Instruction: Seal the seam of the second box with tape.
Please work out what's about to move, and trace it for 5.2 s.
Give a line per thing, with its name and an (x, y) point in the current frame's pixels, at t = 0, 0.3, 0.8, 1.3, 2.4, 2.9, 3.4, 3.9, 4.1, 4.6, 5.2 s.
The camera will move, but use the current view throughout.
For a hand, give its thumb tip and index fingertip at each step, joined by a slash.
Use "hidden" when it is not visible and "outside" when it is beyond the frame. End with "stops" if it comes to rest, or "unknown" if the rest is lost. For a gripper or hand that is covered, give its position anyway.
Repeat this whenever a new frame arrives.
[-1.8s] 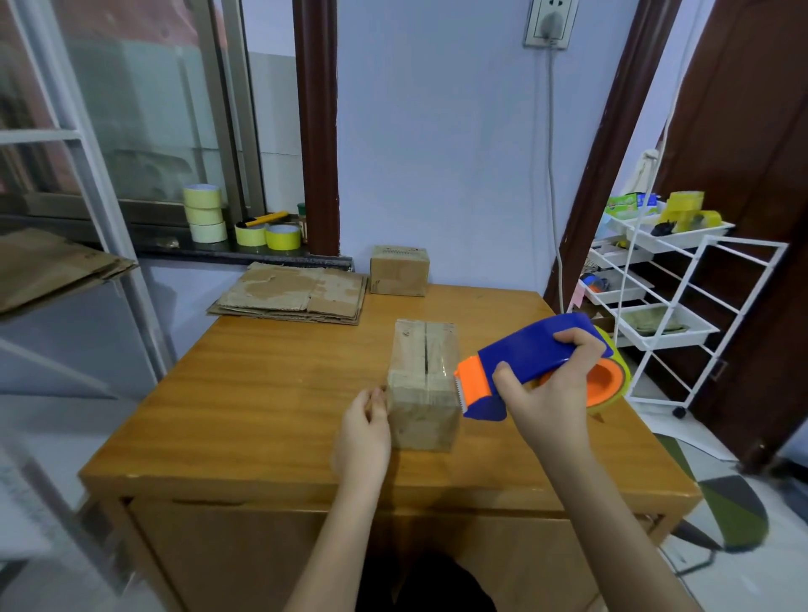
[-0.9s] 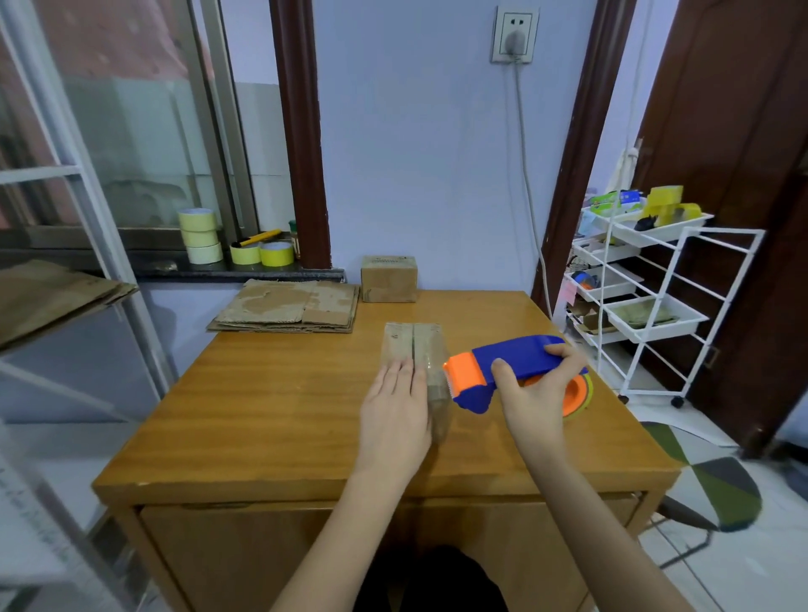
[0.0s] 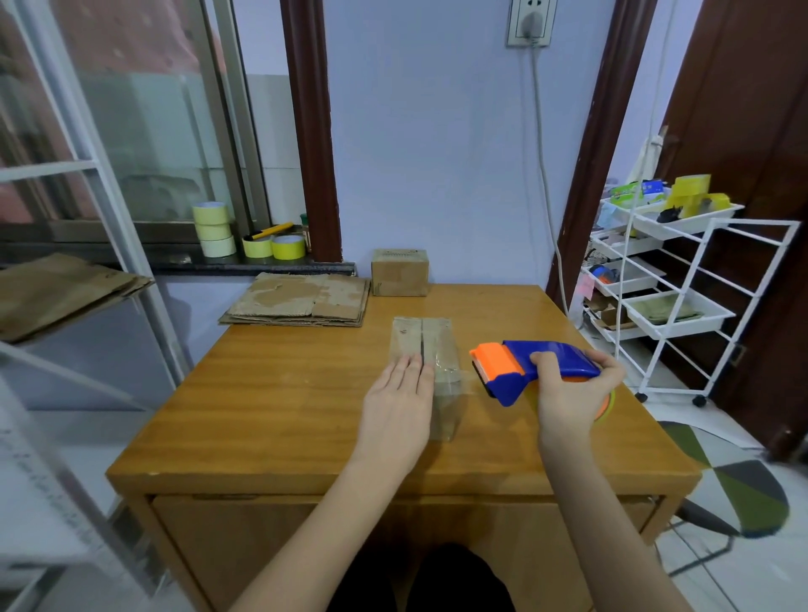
blue and orange tape dispenser with yellow roll: (542, 371) (562, 368) (536, 382) (534, 388) (527, 367) (523, 360) (522, 356) (548, 334) (548, 332) (508, 333) (517, 392)
left hand: (417, 413)/(420, 374) (423, 397)/(425, 376) (435, 391)/(432, 348) (444, 404)/(455, 362) (461, 392)/(455, 382) (445, 403)/(453, 354) (452, 379)/(464, 331) (448, 430)/(452, 382) (451, 434)/(451, 382) (466, 390)/(466, 331) (462, 388)/(466, 338)
right hand: (537, 347)/(589, 343) (548, 351)/(602, 338) (516, 363)/(556, 348) (521, 368)/(559, 359) (482, 365)/(518, 339) (475, 352)/(503, 325) (475, 346)/(504, 318) (506, 324)/(532, 291) (508, 320)/(525, 283) (484, 364)/(490, 307) (520, 433)/(521, 390)

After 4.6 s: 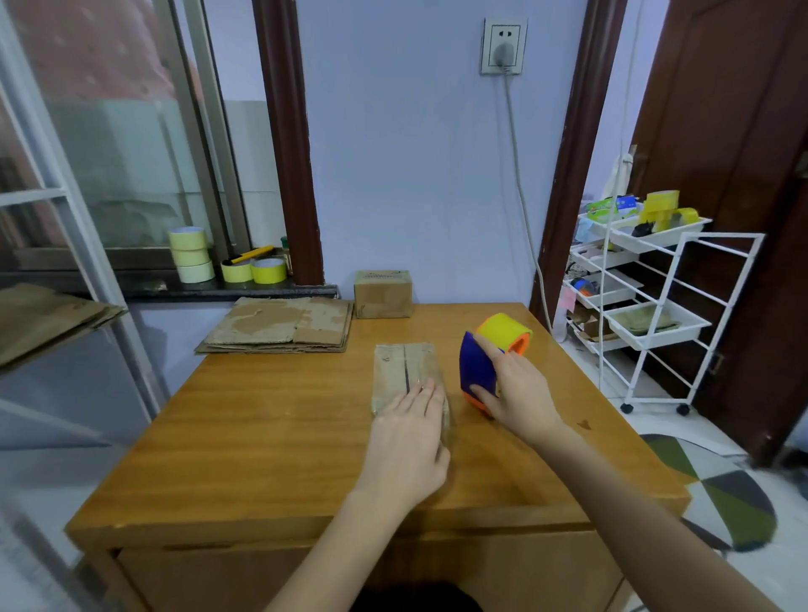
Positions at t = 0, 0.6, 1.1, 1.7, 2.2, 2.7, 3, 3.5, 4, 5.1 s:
small brown cardboard box: (408, 394) (408, 397) (406, 401) (409, 407) (411, 409) (409, 408) (408, 408) (408, 408) (410, 407) (365, 423)
blue and orange tape dispenser with yellow roll: (492, 358) (503, 418) (503, 423) (508, 419) stops
left hand: (452, 421)/(450, 359) (448, 419)/(450, 366) (440, 419)/(442, 363) (386, 409)/(372, 383) (368, 432)/(388, 397) (385, 422)/(389, 399) (382, 430)/(389, 398) (396, 418)/(391, 402) (395, 421)/(384, 395) (320, 421)/(326, 419)
right hand: (470, 389)/(474, 331) (509, 460)/(508, 417) (513, 442)/(518, 404) (433, 426)/(443, 390) (457, 427)/(433, 391) (438, 416)/(428, 404) (433, 430)/(425, 401) (428, 435)/(426, 401) (431, 436)/(426, 404) (414, 375)/(391, 373)

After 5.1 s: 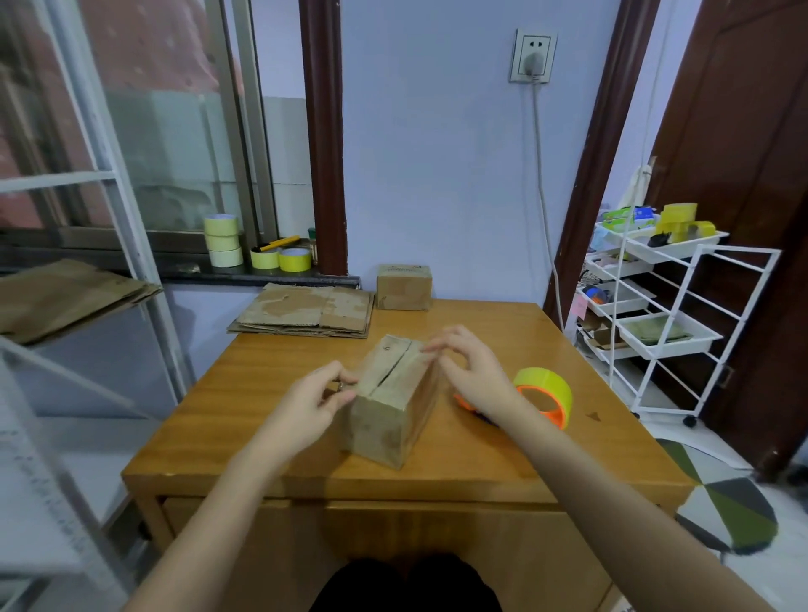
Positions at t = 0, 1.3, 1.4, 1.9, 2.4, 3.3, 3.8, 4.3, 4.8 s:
small brown cardboard box: (391, 399) (404, 402) (411, 401) (418, 391) (417, 390) (413, 384) stops
blue and orange tape dispenser with yellow roll: (524, 399) (524, 399) (524, 399) (524, 399) (524, 399) (519, 401) (521, 390) (569, 358) (544, 376)
left hand: (354, 392)/(359, 390) (367, 355)/(354, 339) (377, 350)/(369, 334) (393, 338)/(386, 321) (409, 399)/(416, 368) (519, 476)/(528, 445) (532, 431)/(533, 441) (550, 328)/(561, 326) (543, 314)/(554, 319)
right hand: (440, 356)/(419, 353) (432, 378)/(433, 373) (439, 379)/(440, 376) (441, 384)/(441, 370) (425, 405)/(424, 364) (553, 441)/(574, 389) (555, 430)/(564, 390) (561, 397)/(596, 330) (509, 390)/(543, 312)

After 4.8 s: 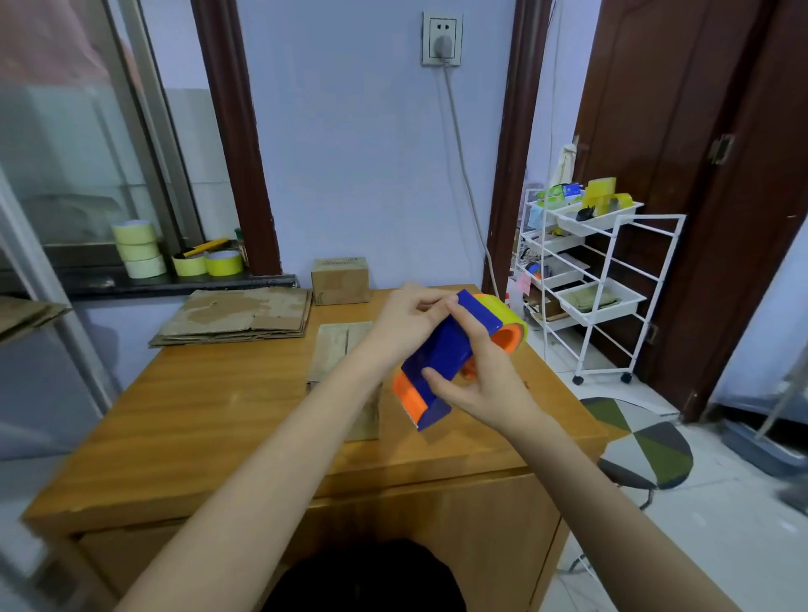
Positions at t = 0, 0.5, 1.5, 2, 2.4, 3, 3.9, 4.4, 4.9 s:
blue and orange tape dispenser with yellow roll: (454, 353) (451, 332) (414, 344) (414, 355) (424, 361) (414, 351) (411, 357) (453, 348) (452, 350)
left hand: (452, 293)/(464, 297) (365, 341)/(378, 346) (341, 362)/(376, 370) (356, 372)/(356, 369) (355, 360)/(370, 376) (317, 346)/(336, 376) (328, 348)/(334, 385) (288, 343)/(299, 381) (283, 346)/(290, 384)
right hand: (422, 370)/(442, 291) (438, 324)/(477, 273) (396, 343)/(451, 301) (391, 361)/(444, 320) (399, 357)/(464, 329) (404, 333)/(462, 313) (394, 347)/(452, 321) (439, 341)/(490, 317) (437, 349)/(482, 321)

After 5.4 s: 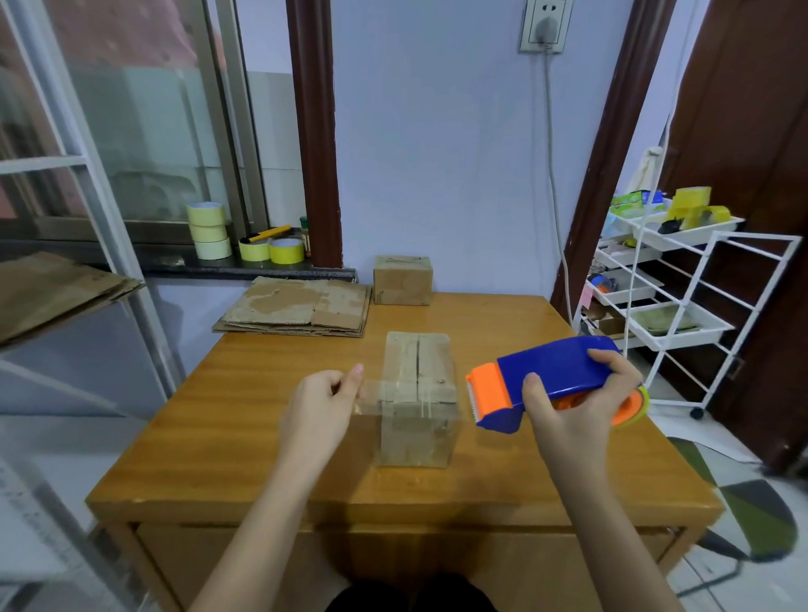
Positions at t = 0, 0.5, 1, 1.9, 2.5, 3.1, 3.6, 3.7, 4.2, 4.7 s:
blue and orange tape dispenser with yellow roll: (555, 382) (543, 387) (539, 387) (538, 386) (539, 389) (541, 390) (537, 398) (544, 397) (564, 389) (559, 387)
left hand: (359, 357)/(363, 397) (364, 373)/(360, 417) (367, 381)/(366, 417) (402, 425)/(374, 375) (406, 417)/(409, 358) (438, 405)/(432, 367) (443, 407)/(436, 392) stops
right hand: (524, 376)/(585, 353) (512, 385)/(561, 359) (513, 383)/(556, 360) (510, 378)/(551, 358) (508, 380)/(550, 359) (510, 380)/(552, 361) (517, 387)/(561, 370) (531, 383)/(575, 373) (550, 373)/(597, 361) (535, 372)/(572, 354)

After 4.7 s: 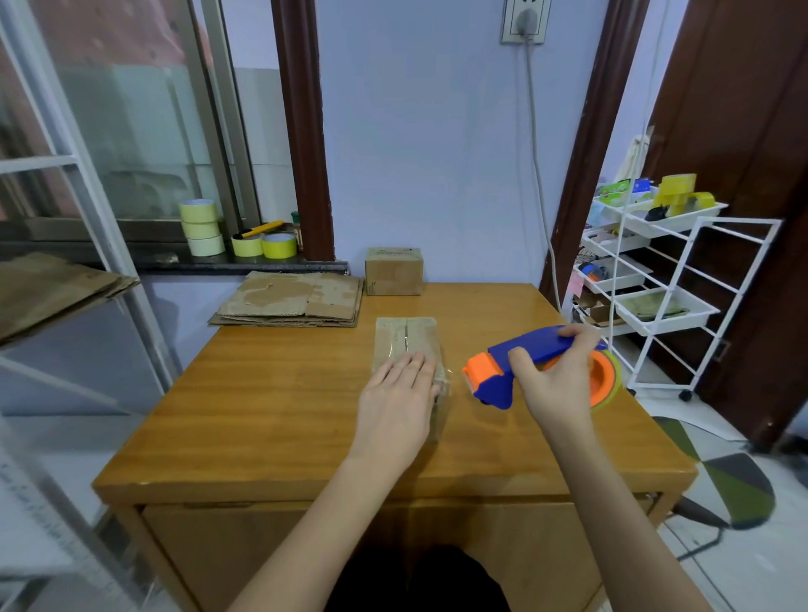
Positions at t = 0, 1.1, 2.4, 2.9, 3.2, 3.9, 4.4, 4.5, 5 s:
blue and orange tape dispenser with yellow roll: (540, 363) (543, 373) (515, 385) (534, 402) stops
left hand: (435, 382)/(427, 369) (443, 391)/(434, 342) (445, 380)/(441, 336) (444, 389)/(439, 335) (437, 395)/(441, 328) (383, 370)/(378, 353) (367, 401)/(384, 365) (372, 409)/(386, 370) (380, 393)/(385, 364)
right hand: (518, 350)/(552, 331) (519, 345)/(550, 330) (520, 426)/(489, 405) (560, 445)/(535, 441) (569, 443)/(550, 433) (444, 369)/(445, 347) (445, 393)/(430, 374) (446, 397)/(432, 376) (428, 394)/(436, 381)

